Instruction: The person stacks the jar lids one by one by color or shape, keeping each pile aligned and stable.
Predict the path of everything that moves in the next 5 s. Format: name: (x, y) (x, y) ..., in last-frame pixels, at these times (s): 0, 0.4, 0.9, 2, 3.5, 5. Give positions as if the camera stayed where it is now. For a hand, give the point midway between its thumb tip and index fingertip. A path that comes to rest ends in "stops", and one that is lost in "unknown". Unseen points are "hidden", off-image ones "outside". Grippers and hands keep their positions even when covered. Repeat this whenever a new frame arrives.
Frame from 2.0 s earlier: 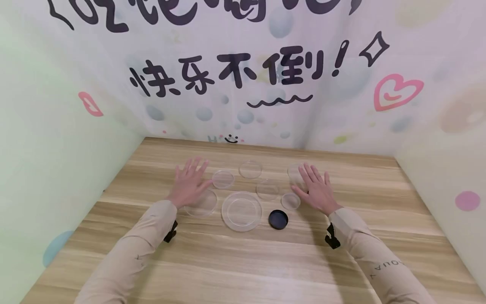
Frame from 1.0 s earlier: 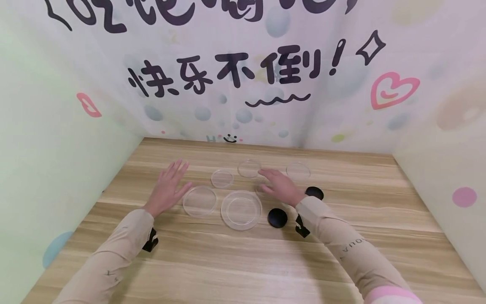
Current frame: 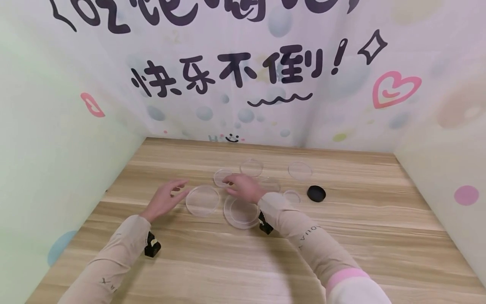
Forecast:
large clear plastic lid: (203, 201) (203, 201) (202, 201) (201, 201) (211, 189) (240, 200)
left hand: (188, 186) (187, 189) (187, 193) (184, 195) (195, 181) (226, 190)
right hand: (223, 185) (218, 186) (214, 189) (213, 192) (222, 176) (252, 191)

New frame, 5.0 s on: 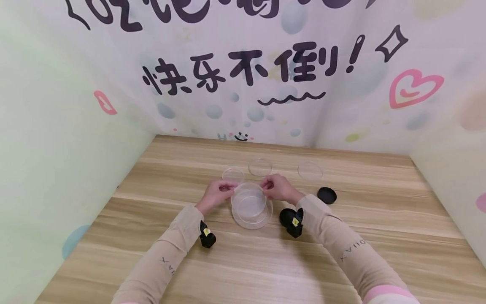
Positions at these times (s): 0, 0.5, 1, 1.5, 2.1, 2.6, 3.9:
right hand: (261, 191) (264, 196) (264, 198) (262, 197) (260, 195) (259, 195) (281, 181)

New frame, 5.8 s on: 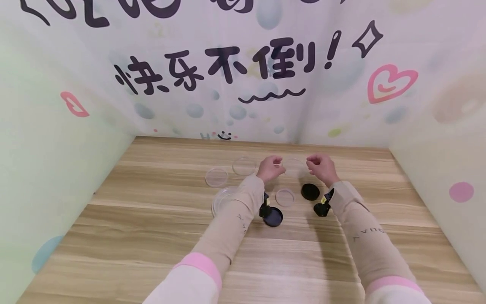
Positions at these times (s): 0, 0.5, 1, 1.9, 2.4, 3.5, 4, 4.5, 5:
medium clear plastic lid: (294, 168) (294, 168) (293, 169) (288, 174) (288, 175) (283, 168) (273, 164) (257, 174) (244, 183)
left hand: (284, 163) (287, 167) (288, 170) (277, 170) (274, 171) (272, 163) (262, 163) (247, 170) (233, 182)
right hand: (306, 162) (307, 165) (305, 168) (300, 174) (301, 171) (295, 163) (285, 162) (269, 170) (256, 180)

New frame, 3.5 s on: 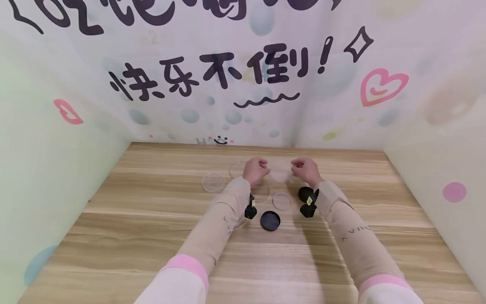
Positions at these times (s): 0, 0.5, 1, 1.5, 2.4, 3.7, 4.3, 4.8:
medium clear plastic lid: (279, 171) (269, 168) (254, 177) (241, 187) (228, 206) (228, 208) stops
left hand: (268, 166) (258, 167) (243, 174) (229, 186) (218, 199) (218, 203) (218, 192) (231, 173)
right hand: (291, 166) (281, 165) (266, 174) (252, 184) (238, 198) (236, 200) (240, 194) (245, 169)

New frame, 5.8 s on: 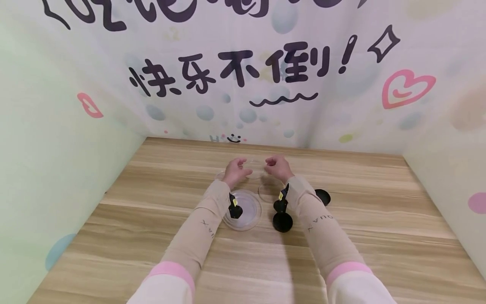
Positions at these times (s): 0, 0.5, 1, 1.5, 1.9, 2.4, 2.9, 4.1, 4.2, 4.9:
small clear plastic lid: (255, 169) (255, 169) (256, 170) (256, 171) (256, 171) (257, 169) (256, 167) (244, 183) (243, 187) (241, 201)
left hand: (248, 165) (248, 168) (248, 170) (247, 171) (248, 173) (248, 170) (246, 166) (235, 179) (235, 182) (233, 195)
right hand: (265, 165) (264, 167) (265, 170) (266, 170) (266, 169) (268, 165) (266, 162) (253, 178) (252, 181) (249, 196)

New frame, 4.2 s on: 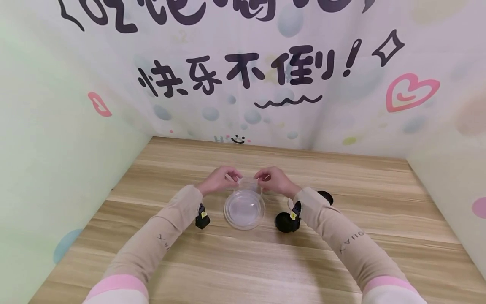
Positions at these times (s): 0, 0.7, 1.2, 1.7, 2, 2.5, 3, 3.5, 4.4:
small clear plastic lid: (248, 186) (245, 200) (244, 203) stops
left hand: (239, 181) (237, 195) (236, 197) (236, 198) (236, 198) (236, 198) (238, 191) (253, 181) unknown
right hand: (256, 181) (253, 195) (252, 198) (252, 199) (252, 199) (254, 197) (271, 188) (283, 184) (283, 184)

